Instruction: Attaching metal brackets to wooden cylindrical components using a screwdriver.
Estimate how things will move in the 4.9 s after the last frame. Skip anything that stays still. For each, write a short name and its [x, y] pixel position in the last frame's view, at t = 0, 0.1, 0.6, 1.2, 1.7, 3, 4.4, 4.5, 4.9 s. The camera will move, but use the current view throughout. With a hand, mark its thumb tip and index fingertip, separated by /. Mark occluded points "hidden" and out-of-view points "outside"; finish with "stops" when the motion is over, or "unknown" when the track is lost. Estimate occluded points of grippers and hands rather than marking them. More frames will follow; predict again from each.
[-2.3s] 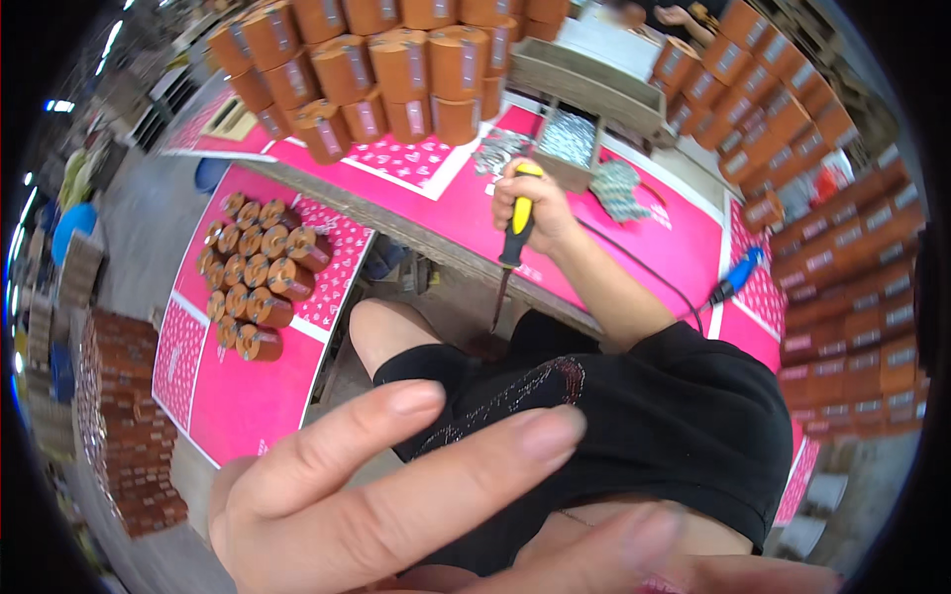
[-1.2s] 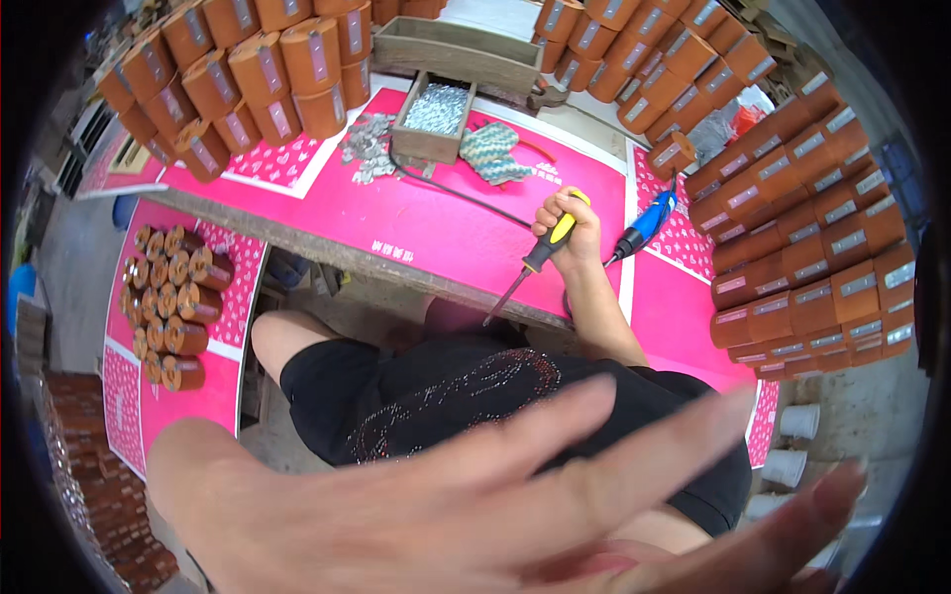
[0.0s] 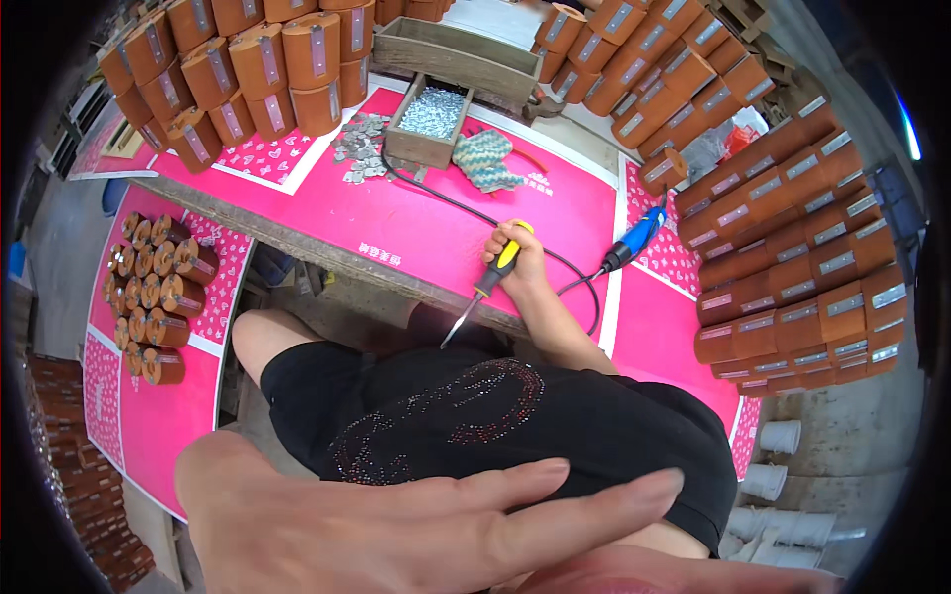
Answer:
yellow and black screwdriver: [495, 272] [491, 271] [469, 272] [505, 271] [502, 276] hidden [392, 356] [374, 352] [403, 381]
wooden cylinder with metal brackets: [311, 50] [311, 50] [311, 50] [311, 50] [311, 50] [365, 141] [318, 274] [312, 272] [320, 279]
right hand: [505, 224]/[510, 224] [499, 222]/[505, 221] [472, 223]/[476, 222] [516, 226]/[522, 224] [512, 230]/[516, 228] unknown

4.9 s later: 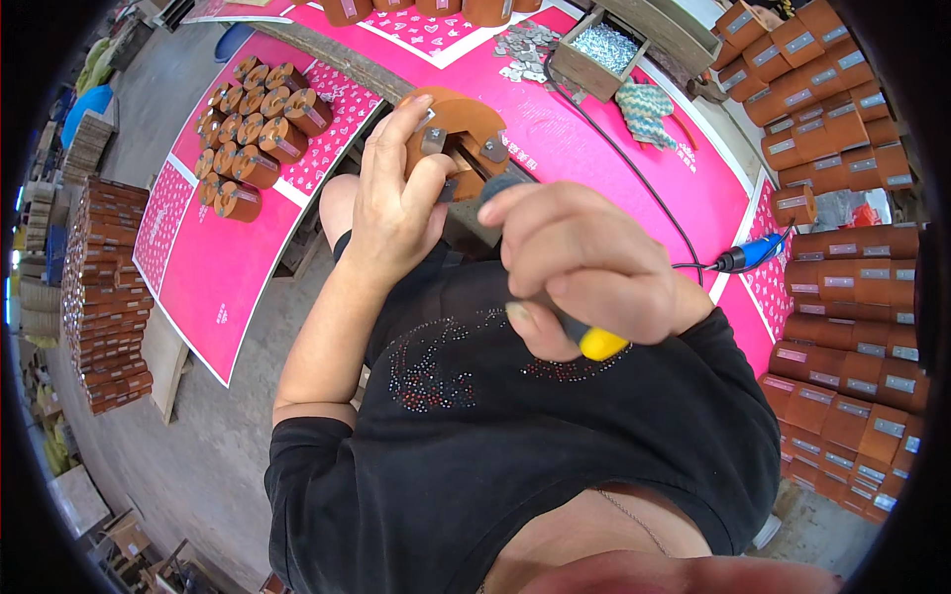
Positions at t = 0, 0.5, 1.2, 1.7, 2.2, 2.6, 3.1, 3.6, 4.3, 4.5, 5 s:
yellow and black screwdriver: [538, 267] [515, 255] [561, 257] [513, 207] [684, 189] [655, 164] [634, 193] [549, 227] [592, 209] [593, 220] [644, 206]
wooden cylinder with metal brackets: [456, 143] [425, 144] [431, 147] [446, 140] [400, 128] [359, 154] [392, 151] [407, 138] [368, 126] [373, 121] [353, 95]
left hand: [439, 181]/[441, 164] [418, 185]/[422, 168] [422, 181]/[419, 163] [439, 174]/[439, 156] [411, 161]/[375, 139] [302, 149]/[349, 116] [307, 152]/[360, 115] [323, 129]/[360, 102] [287, 121]/[327, 92] [286, 117]/[333, 87] [292, 95]/[307, 69]
right hand: [501, 298]/[554, 299] [474, 237]/[512, 241] [545, 270]/[587, 271] [471, 191]/[487, 188] [804, 252]/[819, 257] [766, 182]/[777, 177] [777, 244]/[775, 236] [555, 277]/[591, 263] [685, 308]/[715, 266] [666, 332]/[700, 287] [758, 273]/[758, 251]

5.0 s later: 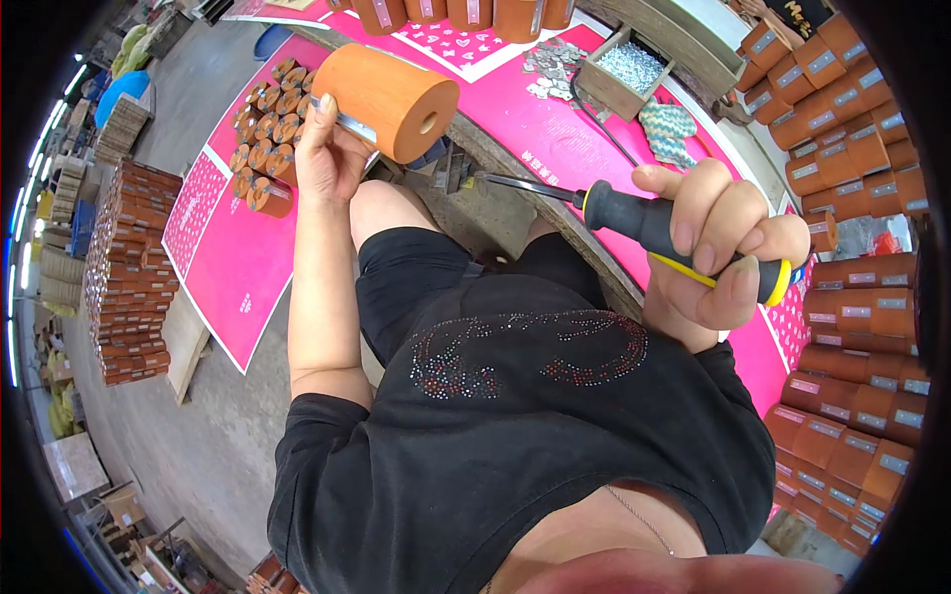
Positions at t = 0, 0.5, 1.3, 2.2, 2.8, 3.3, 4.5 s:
yellow and black screwdriver: [636, 217] [707, 194] [739, 222] [704, 231] stops
wooden cylinder with metal brackets: [385, 104] [511, 134] [600, 149] stops
left hand: [328, 100]/[342, 76] [480, 174]/[496, 147] [603, 185]/[600, 134] [602, 176]/[604, 153] [608, 179]/[604, 160] [608, 178]/[608, 148] [579, 126]/[572, 96]
right hand: [748, 285]/[747, 262] [784, 198]/[786, 197] [793, 222]/[794, 221] [703, 205]/[713, 206] [704, 204]/[715, 206] [707, 200]/[717, 203] [717, 202]/[728, 203]

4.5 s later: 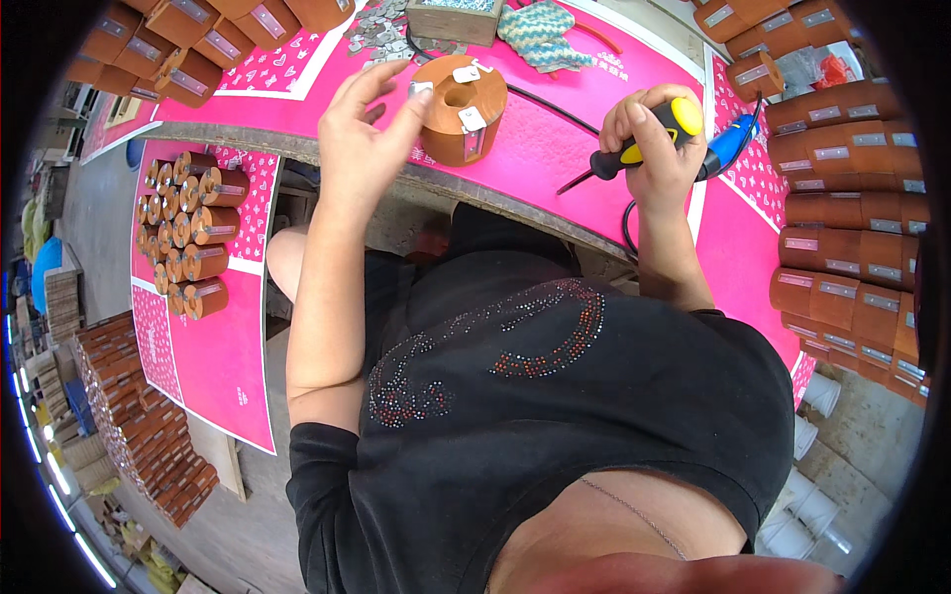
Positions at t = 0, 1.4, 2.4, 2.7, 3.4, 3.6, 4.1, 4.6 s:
yellow and black screwdriver: [626, 150] [636, 148] [666, 97] [565, 14] [487, 22] [478, 20] [451, 25] [437, 7]
wooden cylinder with metal brackets: [458, 110] [456, 113] [436, 148] [470, 115] [481, 112] [481, 113] [473, 118] [483, 116]
left hand: [420, 93]/[398, 62] [463, 61]/[470, 57] [392, 108]/[403, 114] [417, 76]/[426, 79] [428, 78]/[434, 78] [426, 78]/[433, 79] [469, 72]/[474, 57] [479, 69]/[481, 56]
right hand: [629, 107]/[644, 102] [640, 107]/[651, 103] [752, 53]/[749, 40] outside outside outside outside outside

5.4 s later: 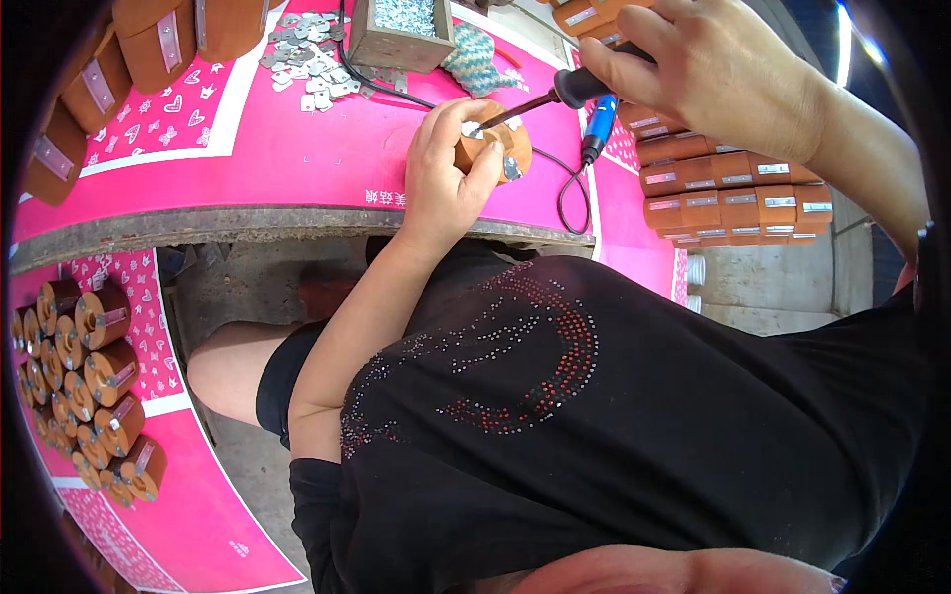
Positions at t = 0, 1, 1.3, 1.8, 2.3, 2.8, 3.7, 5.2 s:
yellow and black screwdriver: [587, 83] [600, 99] [592, 79] [584, 80] [567, 94] [666, 77] [655, 77] [660, 155]
wooden cylinder with metal brackets: [489, 146] [488, 146] [491, 145] [482, 144] [474, 152] [472, 153] [455, 156] [489, 157]
left hand: [492, 146]/[482, 112] [495, 154]/[474, 110] [498, 152]/[474, 110] [480, 145]/[464, 108] [463, 132]/[456, 101] [468, 138]/[453, 95] [428, 123]/[424, 107] [469, 169]/[439, 126]
right hand: [648, 85]/[640, 51] [639, 112]/[601, 64] [620, 114]/[637, 77] [652, 96]/[654, 75] [621, 87]/[625, 73] [679, 118]/[692, 79] [691, 80]/[682, 55] [703, 118]/[700, 105]

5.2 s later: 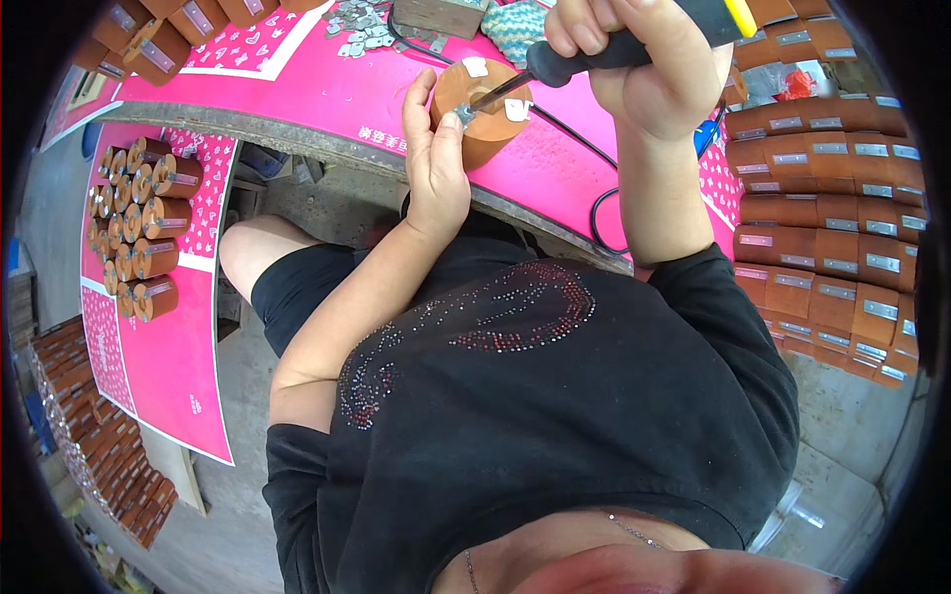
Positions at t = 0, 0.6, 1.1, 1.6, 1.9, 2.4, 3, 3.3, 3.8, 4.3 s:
yellow and black screwdriver: [576, 55] [556, 55] [517, 49] [509, 48] [505, 62] [544, 58] [562, 53] [599, 81] [537, 55] [556, 64]
wooden cylinder with metal brackets: [480, 111] [478, 111] [482, 116] [466, 114] [479, 109] [492, 110] [490, 108] [489, 109] [503, 109] [489, 108]
left hand: [448, 117]/[430, 73] [441, 109]/[438, 64] [486, 110]/[482, 83] [481, 102]/[486, 89] [491, 121]/[485, 87] [500, 150]/[495, 93] [503, 154]/[488, 102] [503, 150]/[490, 98] [508, 120]/[503, 109] [499, 145]/[490, 97]
right hand: outside outside outside [565, 30]/outside [612, 47]/[587, 6] [639, 47]/outside [604, 55]/[624, 6] [612, 85]/[651, 65] [541, 90]/[616, 33] [652, 66]/[637, 16]

